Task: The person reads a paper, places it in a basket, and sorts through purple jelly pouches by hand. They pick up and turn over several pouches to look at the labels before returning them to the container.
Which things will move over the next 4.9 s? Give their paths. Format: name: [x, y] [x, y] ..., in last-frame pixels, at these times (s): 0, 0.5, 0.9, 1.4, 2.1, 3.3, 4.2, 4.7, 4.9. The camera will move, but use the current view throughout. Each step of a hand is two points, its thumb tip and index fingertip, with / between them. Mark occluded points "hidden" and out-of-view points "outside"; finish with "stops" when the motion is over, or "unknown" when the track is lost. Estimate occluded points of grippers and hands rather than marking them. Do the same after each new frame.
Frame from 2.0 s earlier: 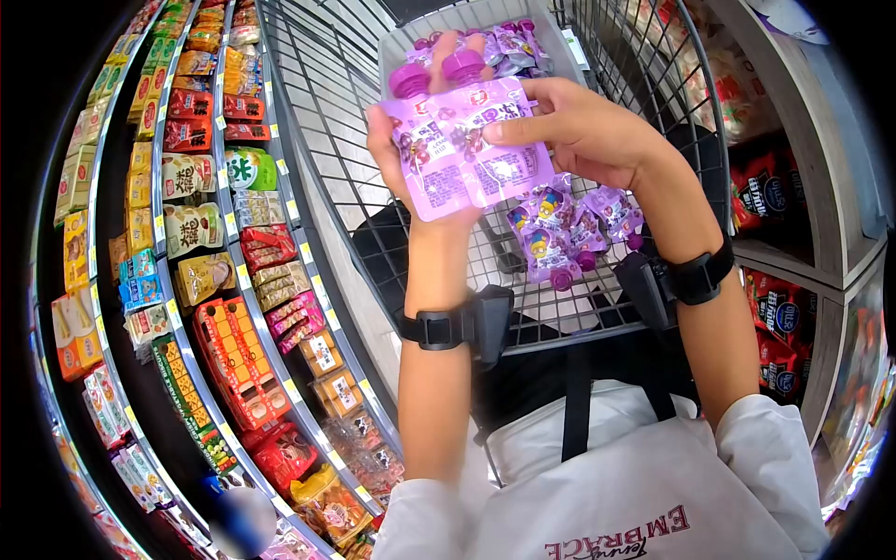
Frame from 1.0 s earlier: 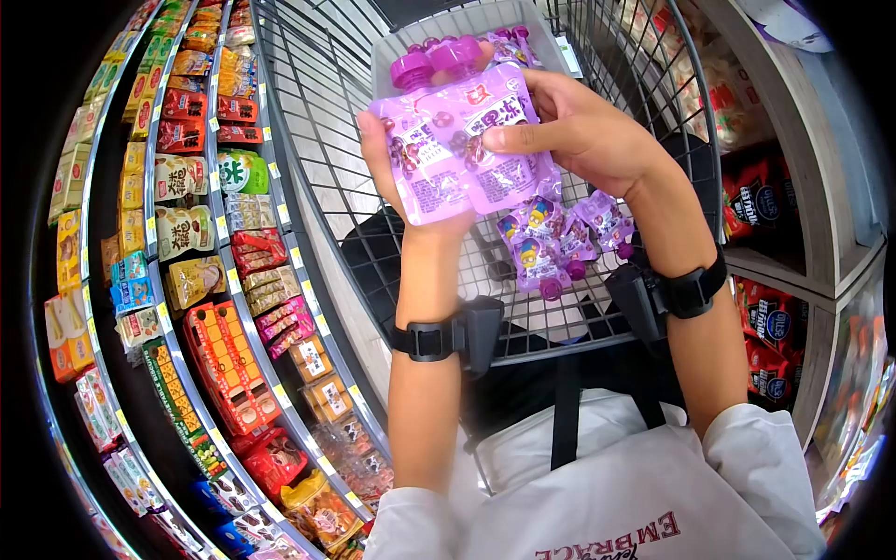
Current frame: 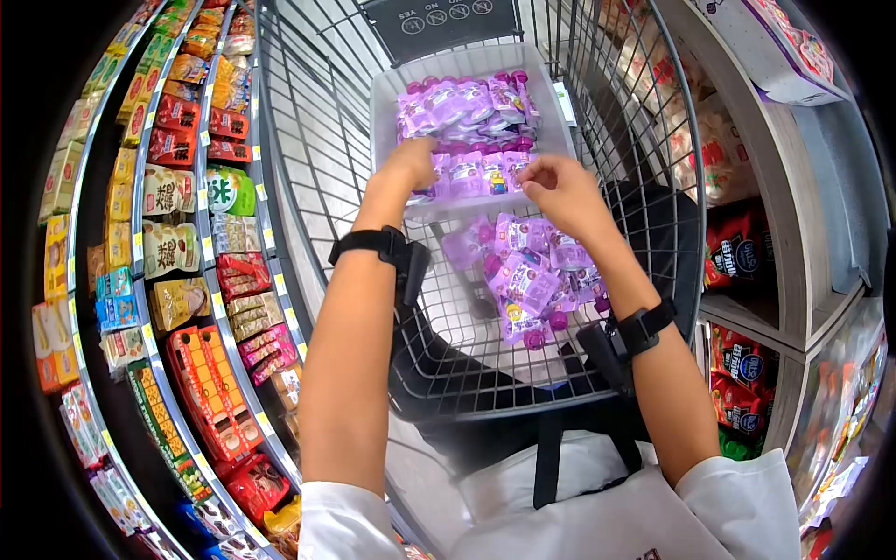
small stack of purple jelly pouches: [473, 171] [466, 172] [465, 172] [469, 182] [457, 203] hidden hidden hidden hidden
handful of purple jelly pouches: hidden hidden hidden hidden hidden [455, 177] [508, 157] [484, 186] [483, 179]
left hand: [428, 168]/[435, 142] [416, 189]/[444, 141] [437, 183]/[439, 134] [465, 169]/[444, 145] [461, 178]/[438, 159] [466, 160]/[446, 140] [503, 129]/[458, 82] [401, 133]/[479, 121] [386, 139]/[473, 117]
right hand: [523, 183]/[525, 178] [503, 166]/[507, 146] [484, 161]/[514, 127] [502, 155]/[523, 151] [470, 175]/[492, 162] [464, 208]/[458, 142] [510, 192]/[503, 135] [490, 161]/[483, 137] [481, 162]/[531, 110]

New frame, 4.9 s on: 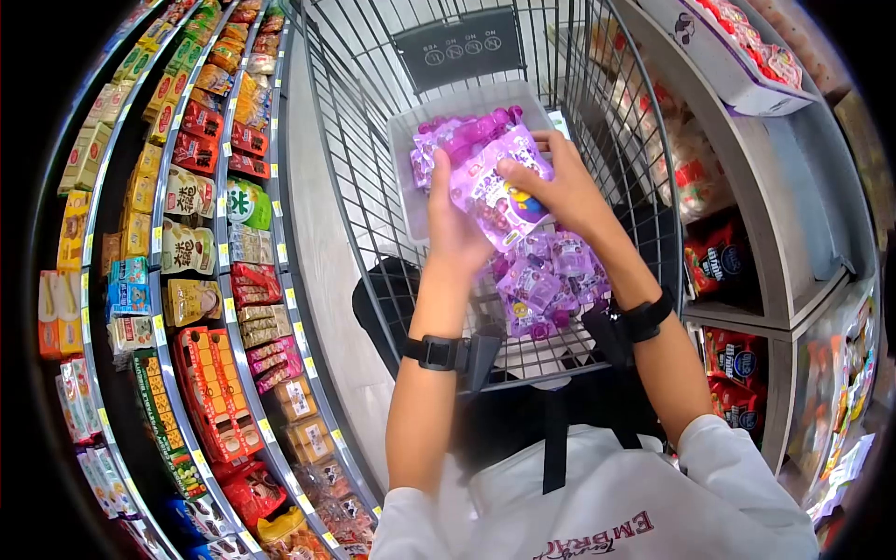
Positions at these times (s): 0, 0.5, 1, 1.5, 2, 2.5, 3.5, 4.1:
handful of purple jelly pouches: [500, 183] [506, 179] [483, 166] [462, 168] [463, 167] [478, 165] [490, 170] [472, 164]
purple spouted jelly pouch: hidden hidden [555, 136] [561, 147] [565, 148] [545, 290] hidden hidden
purple spouted jelly pouch: hidden hidden hidden hidden hidden hidden [519, 183] [540, 201]
left hand: [429, 145]/[493, 134] [455, 174]/[503, 151] [477, 162]/[479, 150] [449, 161]/[464, 142] [451, 160]/[464, 143] [464, 159]/[473, 149] [503, 172]/[504, 147] [455, 148]/[491, 134]
right hand: [499, 168]/[537, 133] [512, 159]/[527, 148] [555, 130]/[539, 136] [570, 136]/[548, 118] [579, 138]/[554, 119] [551, 157]/[522, 151] [536, 184]/[525, 143] [555, 194]/[539, 162]

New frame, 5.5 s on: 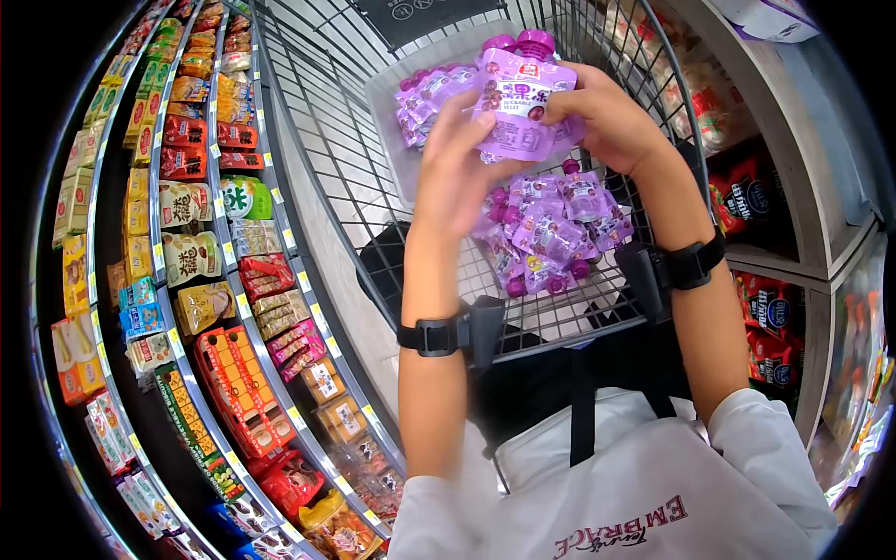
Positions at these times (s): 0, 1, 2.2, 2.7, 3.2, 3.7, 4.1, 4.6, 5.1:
purple spouted jelly pouch: hidden hidden [500, 118] [508, 103] [508, 113] [510, 113] [509, 112] [532, 198] [490, 252]
left hand: [484, 108]/[491, 84] [487, 124]/[488, 88] [452, 114]/[451, 99] [465, 102]/[465, 91] [477, 119]/[471, 106] [469, 117]/[470, 102] [469, 118]/[471, 98] [413, 125]/[417, 121] [335, 195]/[362, 142]
right hand: [542, 104]/[523, 88] [555, 109]/[527, 83] [564, 153]/[505, 81] [542, 82]/[521, 72] [542, 92]/[518, 73] [539, 91]/[514, 71] [540, 90]/[514, 69] [540, 167]/[520, 163] [476, 117]/[475, 77]

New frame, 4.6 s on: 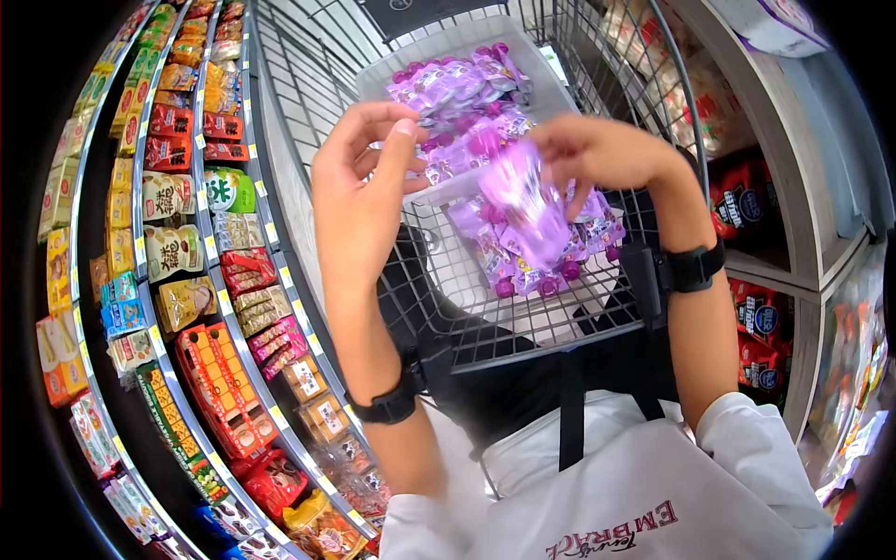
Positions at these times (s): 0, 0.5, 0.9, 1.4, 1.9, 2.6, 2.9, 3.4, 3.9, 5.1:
purple spouted jelly pouch: [525, 199] [479, 253] [479, 253] [479, 253] [479, 253] hidden hidden hidden hidden hidden
bunch of purple Minion jelly pouches: [445, 87] [445, 87] [445, 87] [426, 99] [425, 84] [454, 37] [449, 99] [440, 167] [441, 232] [407, 293]
purple spouted jelly pouch: hidden hidden hidden hidden hidden [494, 10] [496, 80] [482, 106] [470, 229] [580, 210]
left hand: [414, 120]/[416, 115] [323, 191]/[354, 136] [331, 190]/[358, 154] [334, 190]/[359, 169] [338, 182]/[359, 165] [343, 115]/[311, 109] [350, 79]/[435, 75] [364, 200]/[432, 145] [347, 278]/[421, 188] [370, 298]/[409, 223]
right hand: [540, 169]/[518, 164] [472, 114]/[473, 72] [429, 129]/[391, 82] [419, 107]/[381, 81] [415, 80]/[380, 67] [452, 39]/[455, 21] [483, 116]/[473, 40] [491, 129]/[466, 76] [476, 267]/[452, 181] [642, 248]/[596, 159]

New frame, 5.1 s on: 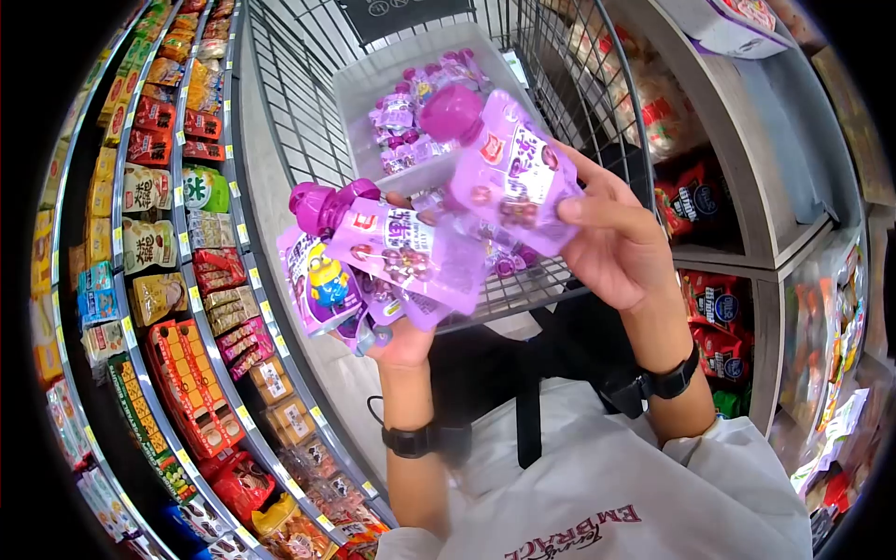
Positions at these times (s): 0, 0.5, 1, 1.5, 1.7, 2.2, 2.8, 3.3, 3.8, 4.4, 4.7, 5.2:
bunch of purple Minion jelly pouches: [367, 273] [380, 285] [384, 296] [390, 294] [389, 290] [377, 286] [385, 280] stops
purple spouted jelly pouch: [514, 175] [554, 194] [556, 198] [558, 199] [533, 208] hidden hidden hidden hidden hidden hidden hidden
purple spouted jelly pouch: [409, 252] [413, 267] [429, 290] [440, 292] [449, 283] [486, 249] [538, 205] [539, 204] [542, 203] hidden hidden hidden
purple spouted jelly pouch: hidden hidden hidden hidden hidden hidden [449, 273] [454, 274] [458, 275] [483, 250] [499, 235] [602, 182]
left hand: [331, 261]/[369, 196] [347, 255]/[396, 207] [358, 263]/[399, 215] [367, 263]/[420, 209] [374, 251]/[420, 200] [357, 262]/[396, 212] [358, 248]/[400, 198] [363, 248]/[404, 200] [363, 251]/[406, 203] unknown
right hand: [567, 199]/[531, 136] [583, 207]/[568, 165] [582, 221]/[570, 166] [588, 216]/[574, 167] [550, 215]/[573, 156] [517, 282]/[496, 217] [572, 216]/[550, 181] [572, 213]/[553, 179] [573, 210]/[554, 180] [491, 291]/[495, 221] [523, 243]/[518, 214] [613, 175]/[523, 177]

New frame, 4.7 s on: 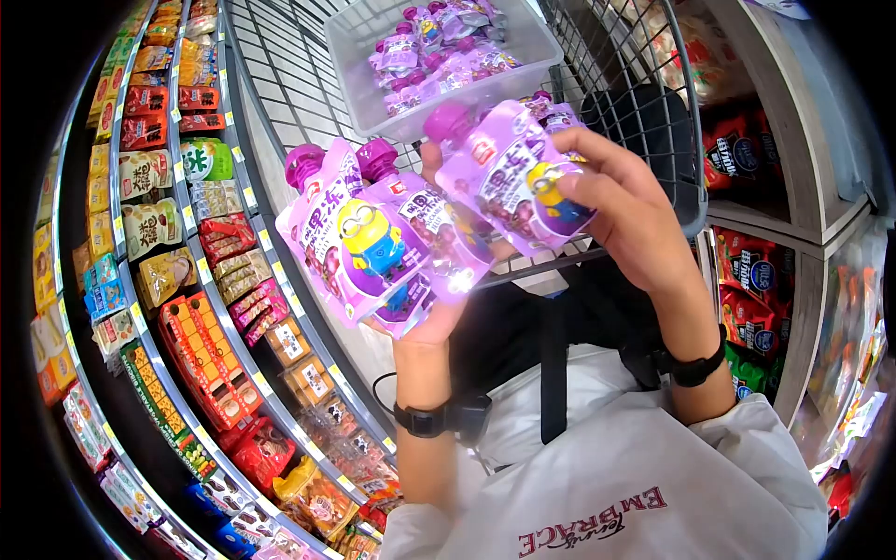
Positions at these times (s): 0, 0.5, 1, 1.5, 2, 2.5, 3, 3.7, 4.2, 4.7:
bunch of purple Minion jelly pouches: [381, 246] [381, 248] [382, 245] [384, 243] [382, 246] [401, 238] stops
purple spouted jelly pouch: [518, 179] [651, 116] [675, 118] [674, 121] [643, 119] hidden hidden hidden hidden hidden
right hand: [550, 190]/[541, 154] [666, 109]/[547, 106] [690, 116]/[662, 159] [699, 117]/[668, 151] [626, 103]/[515, 124] [631, 129]/[580, 156] [678, 239]/[657, 163] [671, 207]/[691, 173] [635, 231]/[670, 180] [614, 240]/[651, 176]

